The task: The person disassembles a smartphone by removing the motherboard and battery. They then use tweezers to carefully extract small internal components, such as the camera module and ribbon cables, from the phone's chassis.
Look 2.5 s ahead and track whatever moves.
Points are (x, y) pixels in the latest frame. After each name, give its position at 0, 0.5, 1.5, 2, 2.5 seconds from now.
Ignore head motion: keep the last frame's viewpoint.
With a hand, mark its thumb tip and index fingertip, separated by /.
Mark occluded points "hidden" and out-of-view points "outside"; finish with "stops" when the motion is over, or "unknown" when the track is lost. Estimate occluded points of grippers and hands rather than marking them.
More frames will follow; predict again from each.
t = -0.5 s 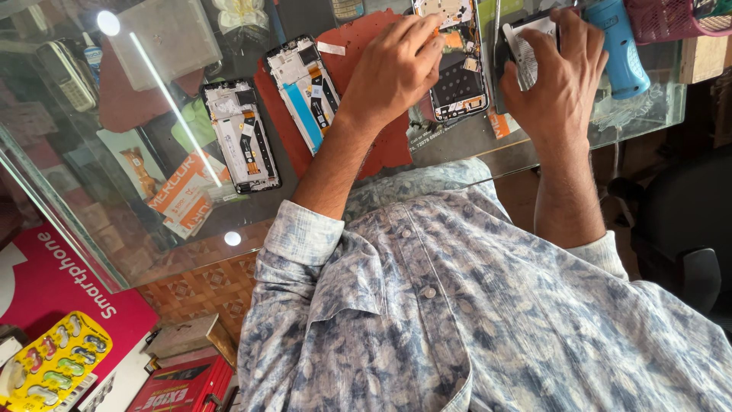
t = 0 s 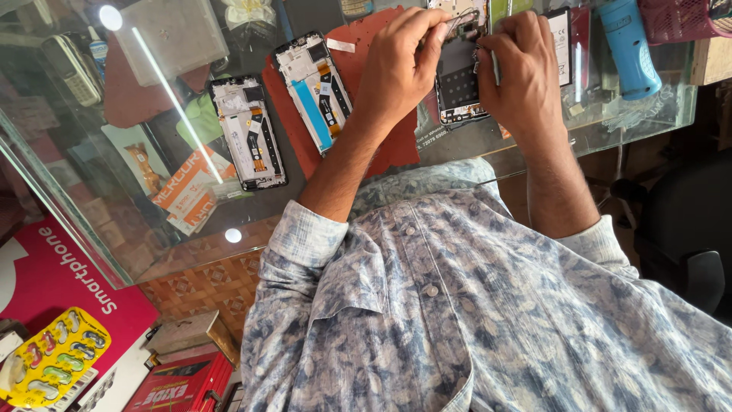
small camera module: hidden (481, 83) (451, 80) (461, 74) (468, 75)
left hand: (444, 27)/(446, 18) (449, 39)/(460, 24) (436, 93)/(441, 80) (459, 76)/(464, 68) (464, 72)/(470, 78)
right hand: (489, 53)/(486, 44) (487, 82)/(484, 71) (466, 86)/(464, 72) (466, 79)/(463, 67) (477, 76)/(478, 69)

